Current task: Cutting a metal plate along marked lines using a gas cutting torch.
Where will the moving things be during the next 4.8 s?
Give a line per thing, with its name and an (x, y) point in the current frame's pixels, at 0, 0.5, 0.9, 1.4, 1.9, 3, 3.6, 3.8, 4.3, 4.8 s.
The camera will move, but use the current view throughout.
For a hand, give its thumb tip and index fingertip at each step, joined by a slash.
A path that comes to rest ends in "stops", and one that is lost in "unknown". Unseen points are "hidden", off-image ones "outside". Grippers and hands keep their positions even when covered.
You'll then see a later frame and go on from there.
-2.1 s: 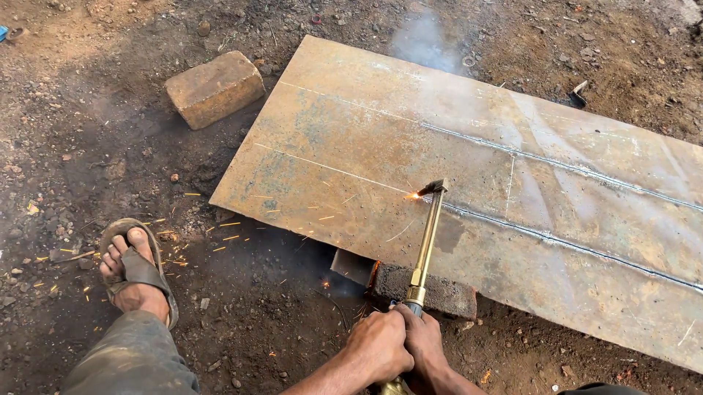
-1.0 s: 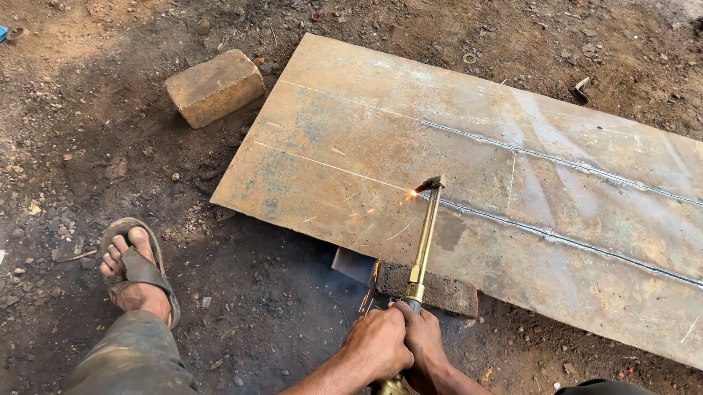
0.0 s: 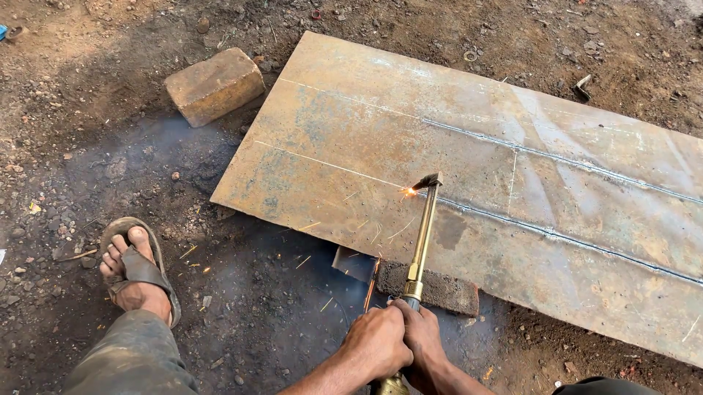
brass gas cutting torch: (414, 281) (412, 281) (412, 280) (411, 279) (409, 279) (406, 277) stops

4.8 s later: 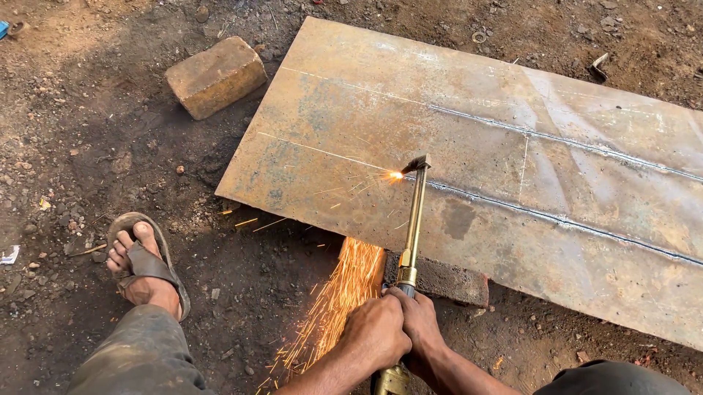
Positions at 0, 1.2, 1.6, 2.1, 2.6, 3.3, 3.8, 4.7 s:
brass gas cutting torch: (408, 268) (404, 267) (402, 266) (401, 266) (399, 266) (398, 264) stops
left hand: (395, 343)/(386, 326) (390, 338)/(385, 326) (389, 342)/(383, 324) (387, 339)/(382, 325) (388, 340)/(381, 325) (386, 340)/(380, 324) (386, 338)/(381, 324) (383, 335)/(377, 320)

